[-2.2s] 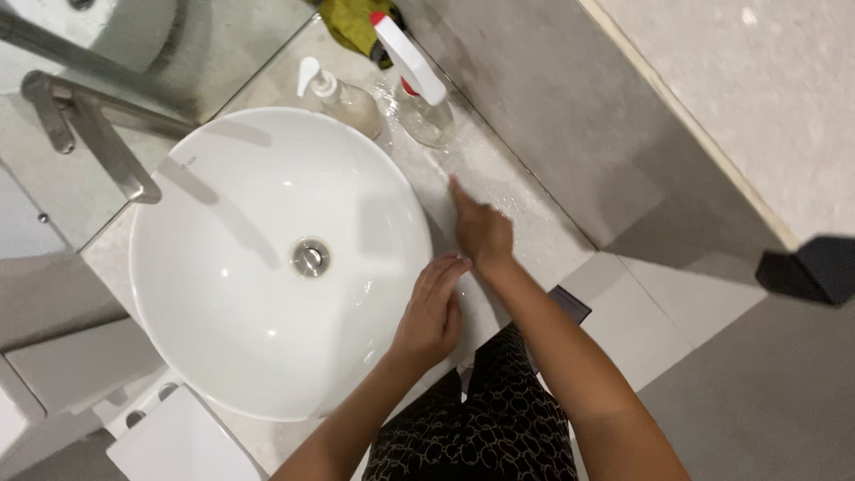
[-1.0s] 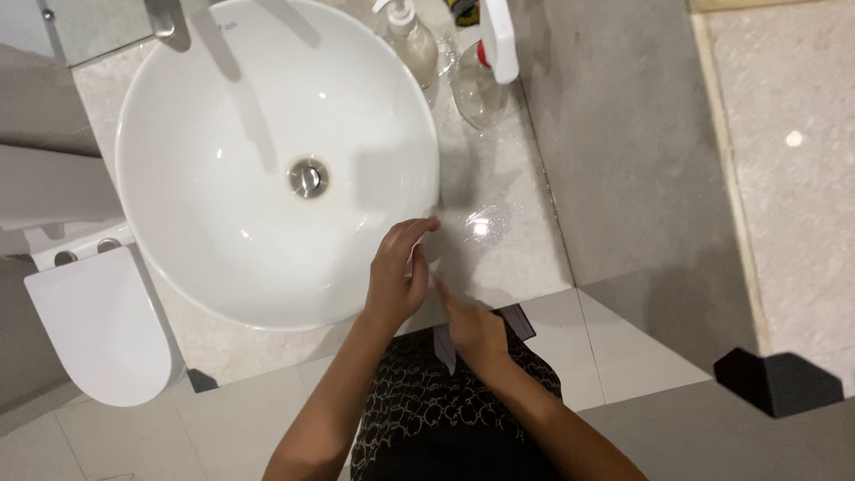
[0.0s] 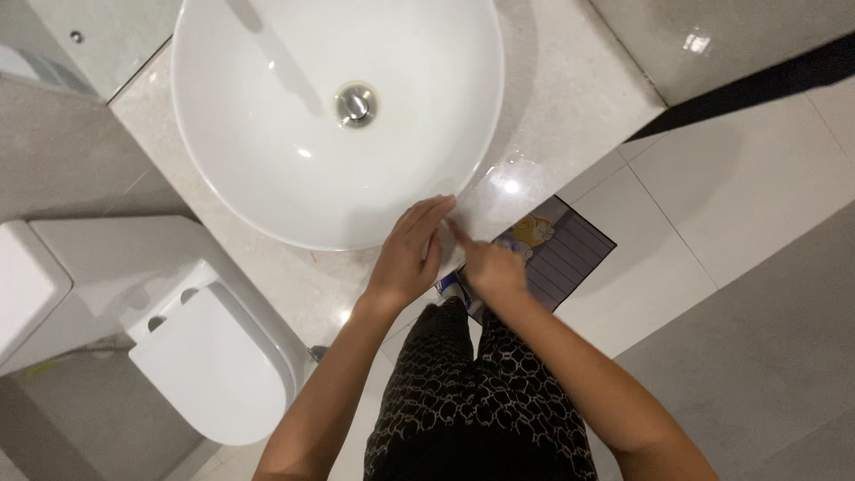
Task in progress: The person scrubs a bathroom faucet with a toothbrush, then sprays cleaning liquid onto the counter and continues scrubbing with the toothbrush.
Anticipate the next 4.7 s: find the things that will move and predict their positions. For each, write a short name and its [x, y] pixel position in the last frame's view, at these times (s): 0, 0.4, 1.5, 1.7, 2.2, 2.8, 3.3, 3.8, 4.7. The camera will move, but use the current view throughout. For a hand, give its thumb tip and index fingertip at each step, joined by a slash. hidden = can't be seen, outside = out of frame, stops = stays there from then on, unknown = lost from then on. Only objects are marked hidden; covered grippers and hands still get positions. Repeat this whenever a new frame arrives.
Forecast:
white and green toothbrush: [448, 222] [501, 226] [520, 235] [527, 200] [489, 183] [435, 244] [483, 244] [443, 280] [523, 190]
left hand: [439, 233]/[453, 201] [452, 219]/[469, 187] [458, 212]/[471, 174] [446, 206]/[461, 174] [403, 232]/[418, 211] [367, 257]/[377, 236] [357, 265]/[372, 246] [361, 259]/[375, 239] [429, 238]/[441, 205]
right hand: [479, 253]/[459, 221] [529, 253]/[510, 219] [540, 266]/[525, 226] [536, 234]/[532, 199] [494, 221]/[495, 186] [463, 292]/[441, 245] [487, 283]/[489, 252] [475, 325]/[464, 293] [535, 231]/[529, 187]

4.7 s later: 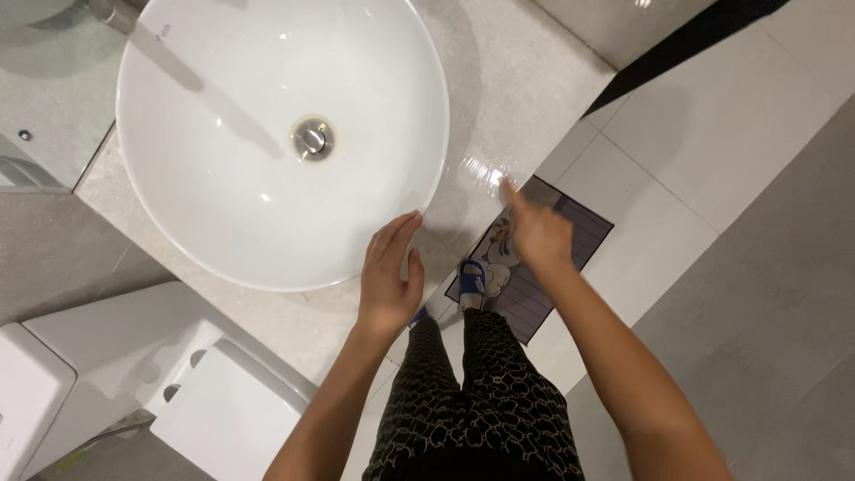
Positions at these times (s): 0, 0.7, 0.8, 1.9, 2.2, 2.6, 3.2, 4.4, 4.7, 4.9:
white and green toothbrush: [501, 182] [498, 172] [535, 158] [535, 111] [563, 113] [512, 245] [358, 348] [340, 359] [321, 371] [325, 365]
clear spray bottle with white and red trigger head: hidden outside outside outside [495, 66] [392, 329] [247, 385] [235, 419] [243, 435] [246, 425]
left hand: [415, 251]/[419, 216] [450, 219]/[449, 180] [450, 219]/[450, 180] outside [512, 75]/[485, 30] [436, 316]/[431, 291] [273, 359]/[280, 344] [263, 394]/[270, 376] [274, 414]/[280, 391] [272, 405]/[278, 384]
right hand: [523, 218]/[507, 177] [541, 198]/[518, 164] [560, 188]/[537, 155] [531, 144]/[537, 121] [556, 155]/[564, 129] [507, 280]/[508, 262] [361, 378]/[365, 356] [345, 390]/[348, 368] [327, 399]/[327, 386] [330, 394]/[330, 380]

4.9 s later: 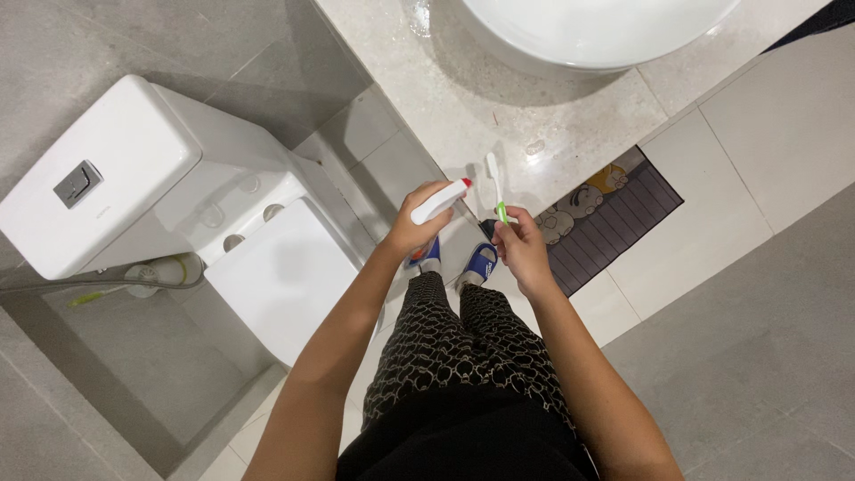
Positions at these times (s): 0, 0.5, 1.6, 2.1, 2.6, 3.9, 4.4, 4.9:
white and green toothbrush: [498, 195] [503, 193] [483, 180] [501, 188] [510, 174] [506, 157] [496, 157] [557, 181]
clear spray bottle with white and red trigger head: [433, 218] [438, 213] [437, 218] [442, 215] [450, 212] [457, 190] [442, 195] [438, 186]
left hand: [448, 214]/[461, 193] [454, 205]/[458, 184] [457, 217]/[451, 198] [462, 221]/[458, 202] [465, 232]/[473, 207] [473, 198]/[473, 175] [458, 203]/[462, 166] [452, 188]/[461, 174]
right hand: [498, 224]/[495, 214] [503, 220]/[501, 210] [463, 211]/[461, 201] [476, 205]/[473, 190] [481, 195]/[475, 187] [470, 170]/[481, 163] [464, 182]/[464, 172] [545, 199]/[535, 206]

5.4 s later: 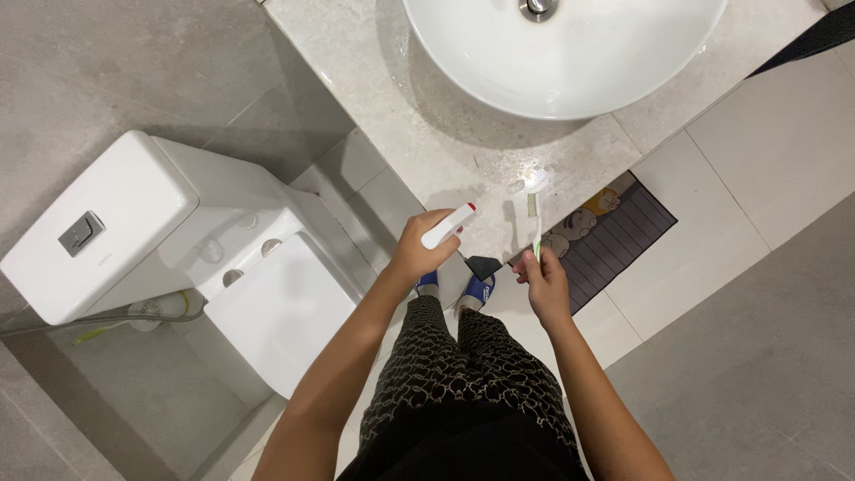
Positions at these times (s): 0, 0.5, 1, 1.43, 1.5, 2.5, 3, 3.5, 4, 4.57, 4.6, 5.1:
white and green toothbrush: [537, 234] [547, 229] [562, 231] [512, 249] [504, 254] [541, 223] [539, 220] [528, 246] [590, 209] [576, 181] [556, 189] [521, 179]
clear spray bottle with white and red trigger head: [441, 237] [439, 258] [431, 266] [435, 266] [437, 265] [446, 253] [448, 255] [448, 245] [462, 243] [460, 235] [460, 234] [423, 212]
left hand: [456, 239]/[461, 221] [463, 263]/[471, 238] [447, 270]/[460, 248] [450, 270]/[464, 249] [452, 267]/[466, 246] [463, 259]/[472, 236] [464, 256]/[475, 236] [465, 249]/[477, 227] [479, 250]/[489, 229] [479, 240]/[486, 218] [479, 240]/[485, 217] [433, 212]/[437, 195]
right hand: [527, 252]/[520, 260] [538, 247]/[529, 254] [552, 249]/[543, 255] [528, 267]/[527, 268] [518, 271]/[521, 271] [553, 254]/[550, 245] [546, 246]/[543, 253] [548, 265]/[548, 263] [593, 237]/[597, 233] [573, 208]/[576, 209] [559, 211]/[563, 216] [534, 203]/[534, 202]

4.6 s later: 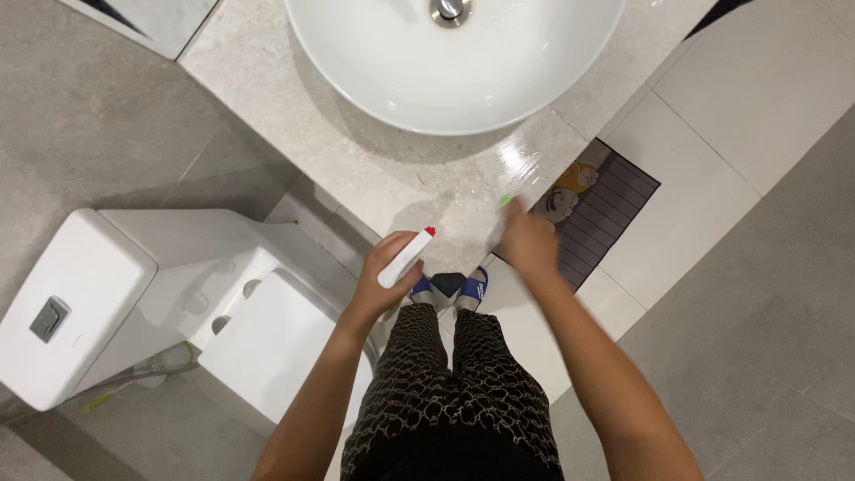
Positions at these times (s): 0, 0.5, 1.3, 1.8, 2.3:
white and green toothbrush: [504, 191] [465, 188] [391, 166] [380, 163] [378, 163]
clear spray bottle with white and red trigger head: [403, 263] [368, 245] [241, 196] [219, 175] [194, 168]
left hand: [423, 266]/[427, 241] [378, 242]/[380, 224] [254, 193]/[258, 181] [232, 167]/[235, 155] [206, 159]/[209, 143]
right hand: [510, 213]/[517, 216] [483, 211]/[484, 208] [393, 184]/[405, 191] [381, 180]/[395, 190] [377, 182]/[390, 191]

